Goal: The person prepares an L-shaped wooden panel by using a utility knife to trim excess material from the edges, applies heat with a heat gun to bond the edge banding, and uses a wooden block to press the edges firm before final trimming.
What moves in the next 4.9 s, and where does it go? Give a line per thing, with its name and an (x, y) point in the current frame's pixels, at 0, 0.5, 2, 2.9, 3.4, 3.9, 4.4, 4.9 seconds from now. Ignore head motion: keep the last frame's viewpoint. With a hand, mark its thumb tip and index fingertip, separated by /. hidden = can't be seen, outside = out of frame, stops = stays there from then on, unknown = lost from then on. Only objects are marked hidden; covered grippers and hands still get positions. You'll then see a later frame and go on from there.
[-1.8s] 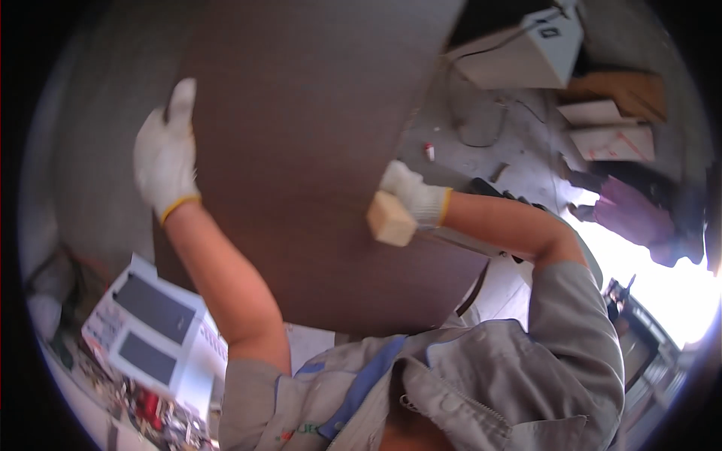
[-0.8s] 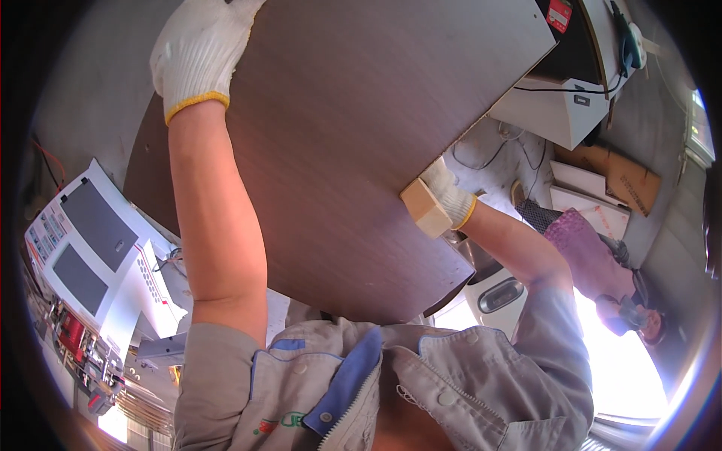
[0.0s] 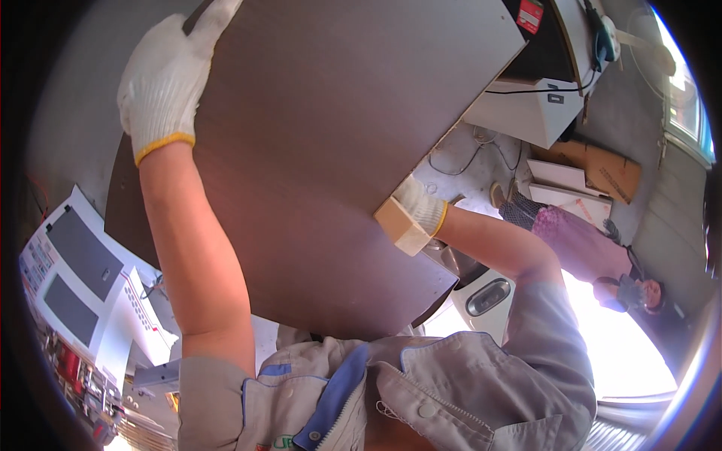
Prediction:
L-shaped brown wooden panel: (310, 186) (312, 182) (303, 212) (318, 204) (319, 214) (323, 211) (264, 160) (282, 179)
light wooden block: (402, 225) (470, 149) (427, 217) (424, 225) (423, 227) (425, 219) (509, 273) (388, 329)
left hand: outside/(184, 48) outside/(194, 54) (224, 5)/(184, 53) outside/(195, 59) (241, 2)/(194, 68) outside/(201, 59) (177, 12)/(144, 21) (447, 224)/(400, 195)
right hand: (368, 169)/(352, 163) (402, 160)/(400, 137) (380, 179)/(366, 172) (384, 192)/(371, 174) (390, 202)/(381, 185) (401, 203)/(384, 185) (504, 288)/(510, 281) (368, 344)/(371, 338)

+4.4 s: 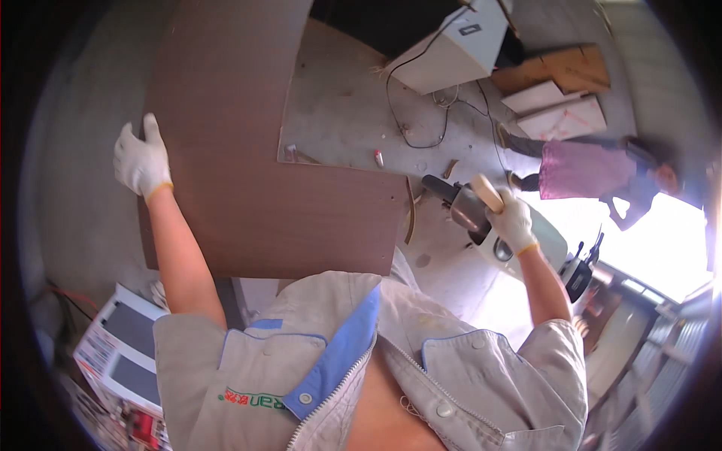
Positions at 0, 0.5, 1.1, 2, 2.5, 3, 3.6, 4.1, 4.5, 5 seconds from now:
L-shaped brown wooden panel: (237, 175) (234, 168) (241, 128) (289, 98) (275, 102) (307, 94) (284, 124) (300, 171) (316, 178) (336, 183)
light wooden block: (490, 196) (419, 301) (466, 186) (494, 52) stops
metal utility knife: (470, 29) (470, 29) (470, 29) (477, 33) (444, 31) (436, 44) (497, 88) (487, 207) (473, 250) (475, 231)
left hand: (156, 111)/(139, 121) (372, 163)/(332, 160) (371, 79)/(335, 93) (334, 91)/(323, 105) (354, 72)/(332, 89) (362, 89)/(350, 97) (392, 97)/(368, 106) (423, 169)/(394, 165) (428, 193)/(400, 188) (457, 212)/(444, 210)
right hand: (488, 210)/(491, 201) (404, 321)/(406, 316) (462, 189)/(456, 195) (466, 35)/(474, 42) (458, 66)/(458, 68) (450, 33)/(455, 38) (494, 88)/(491, 89) (494, 209)/(483, 203) (478, 249)/(470, 253) (474, 246)/(466, 242)

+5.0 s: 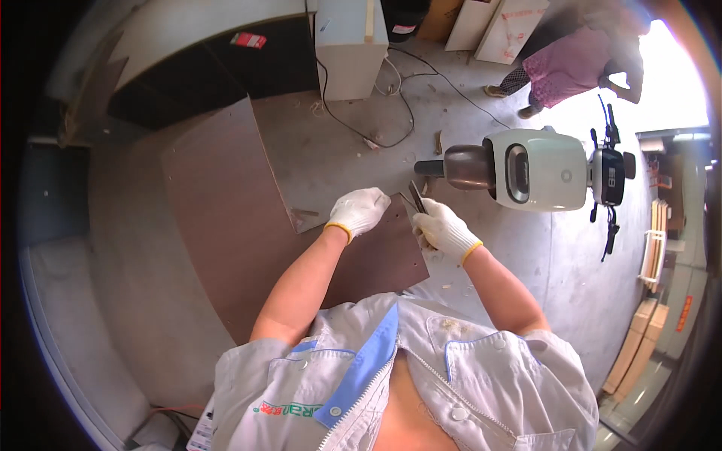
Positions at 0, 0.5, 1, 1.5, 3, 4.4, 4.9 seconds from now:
L-shaped brown wooden panel: (265, 242) (267, 247) (267, 249) (274, 249) (261, 250) (247, 250) (271, 298)
metal utility knife: (419, 203) (420, 205) (414, 218) (418, 213) (413, 204) (385, 200) (425, 210)
left hand: (386, 199)/(381, 203) (388, 210)/(384, 215) (392, 211)/(391, 212) (417, 192)/(401, 204) (405, 191)/(393, 208) (374, 194)/(364, 195) (368, 226)/(351, 233)
right hand: (418, 220)/(415, 220) (426, 224)/(424, 226) (424, 235)/(425, 238) (422, 230)/(426, 234) (418, 231)/(420, 235) (380, 215)/(382, 217) (423, 226)/(424, 208)

